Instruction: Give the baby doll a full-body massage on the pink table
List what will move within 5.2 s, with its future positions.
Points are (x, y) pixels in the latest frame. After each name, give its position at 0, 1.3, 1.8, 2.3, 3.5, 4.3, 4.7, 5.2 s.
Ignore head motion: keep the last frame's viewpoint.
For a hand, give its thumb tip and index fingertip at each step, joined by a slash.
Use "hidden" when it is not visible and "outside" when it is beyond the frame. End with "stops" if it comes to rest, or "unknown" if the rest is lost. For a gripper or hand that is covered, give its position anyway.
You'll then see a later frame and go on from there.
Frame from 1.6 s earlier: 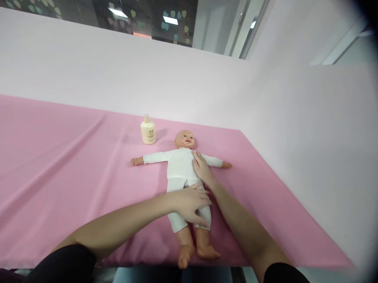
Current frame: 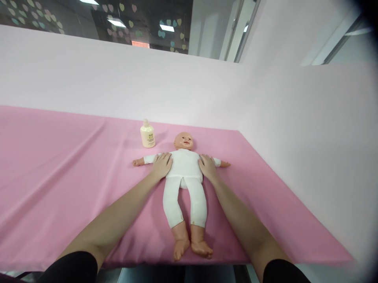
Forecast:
right hand: (200, 160)/(199, 155) (212, 157)/(226, 151) (215, 153)/(226, 150) (209, 156)/(223, 146) (210, 153)/(222, 146) (211, 153)/(223, 146) (203, 155)/(206, 145) (202, 156)/(206, 145)

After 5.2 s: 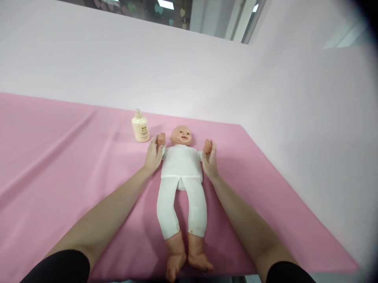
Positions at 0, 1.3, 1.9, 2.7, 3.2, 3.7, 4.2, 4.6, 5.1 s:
left hand: (164, 146)/(163, 136) (153, 141)/(147, 131) (168, 152)/(176, 144) (153, 141)/(149, 133) (158, 145)/(157, 135) (151, 142)/(149, 133) (159, 144)/(159, 136) (143, 141)/(147, 137) (168, 147)/(168, 139)
right hand: (202, 153)/(207, 141) (210, 149)/(218, 140) (199, 156)/(192, 145) (214, 149)/(219, 140) (208, 151)/(212, 140) (216, 150)/(222, 141) (206, 151)/(211, 140) unknown

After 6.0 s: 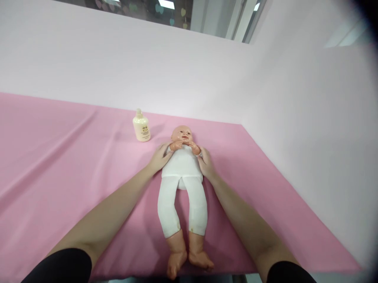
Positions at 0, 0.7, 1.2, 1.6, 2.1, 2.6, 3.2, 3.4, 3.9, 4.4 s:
left hand: (173, 151)/(173, 143) (155, 142)/(156, 137) (162, 145)/(158, 135) (148, 141)/(141, 135) (171, 151)/(173, 140) (150, 142)/(145, 136) (168, 149)/(165, 136) (162, 145)/(153, 134) (165, 148)/(161, 136) (159, 144)/(155, 138)
right hand: (197, 155)/(196, 146) (207, 150)/(211, 139) (205, 152)/(210, 140) (215, 149)/(222, 142) (197, 156)/(197, 145) (213, 150)/(223, 141) (199, 154)/(200, 143) (204, 152)/(212, 140) (205, 153)/(209, 139) (208, 150)/(218, 140)

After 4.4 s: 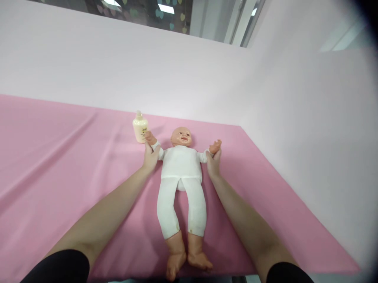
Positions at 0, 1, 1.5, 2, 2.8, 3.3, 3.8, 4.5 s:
left hand: (159, 145)/(155, 139) (155, 144)/(149, 138) (169, 152)/(166, 146) (150, 142)/(144, 137) (151, 141)/(143, 137) (165, 151)/(167, 141) (156, 145)/(151, 137) (167, 152)/(169, 142)
right hand: (207, 151)/(218, 141) (212, 150)/(224, 144) (196, 156)/(198, 146) (214, 150)/(224, 143) (214, 150)/(223, 144) (200, 155)/(199, 146) (210, 150)/(217, 143) (200, 155)/(201, 144)

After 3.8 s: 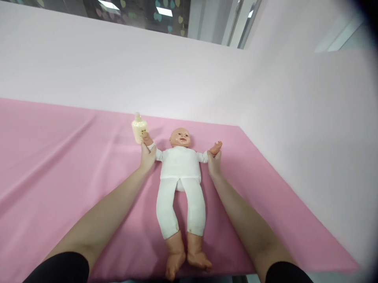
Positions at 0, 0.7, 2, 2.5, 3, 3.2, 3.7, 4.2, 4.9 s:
left hand: (155, 146)/(150, 139) (166, 153)/(167, 143) (161, 151)/(155, 141) (164, 156)/(171, 147) (160, 149)/(156, 142) (164, 153)/(164, 140) (162, 153)/(164, 144) (166, 151)/(162, 142) (161, 149)/(155, 145)
right hand: (209, 151)/(216, 143) (199, 155)/(199, 145) (204, 153)/(213, 143) (201, 158)/(195, 148) (205, 153)/(213, 142) (202, 155)/(201, 145) (202, 155)/(204, 144) (203, 156)/(200, 146) (203, 154)/(215, 143)

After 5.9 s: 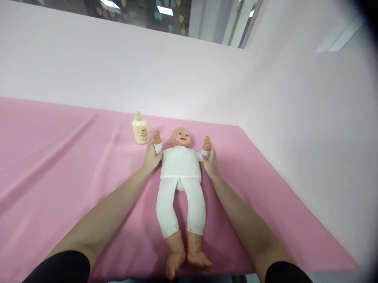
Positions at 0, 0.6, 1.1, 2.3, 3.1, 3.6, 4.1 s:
left hand: (161, 152)/(160, 144) (162, 156)/(171, 146) (163, 156)/(172, 147) (165, 156)/(172, 148) (153, 146)/(150, 142) (164, 148)/(162, 138) (164, 148)/(163, 138)
right hand: (203, 154)/(208, 142) (203, 160)/(194, 148) (203, 159)/(194, 149) (201, 160)/(194, 149) (209, 154)/(218, 144) (203, 152)/(207, 141) (203, 152)/(208, 141)

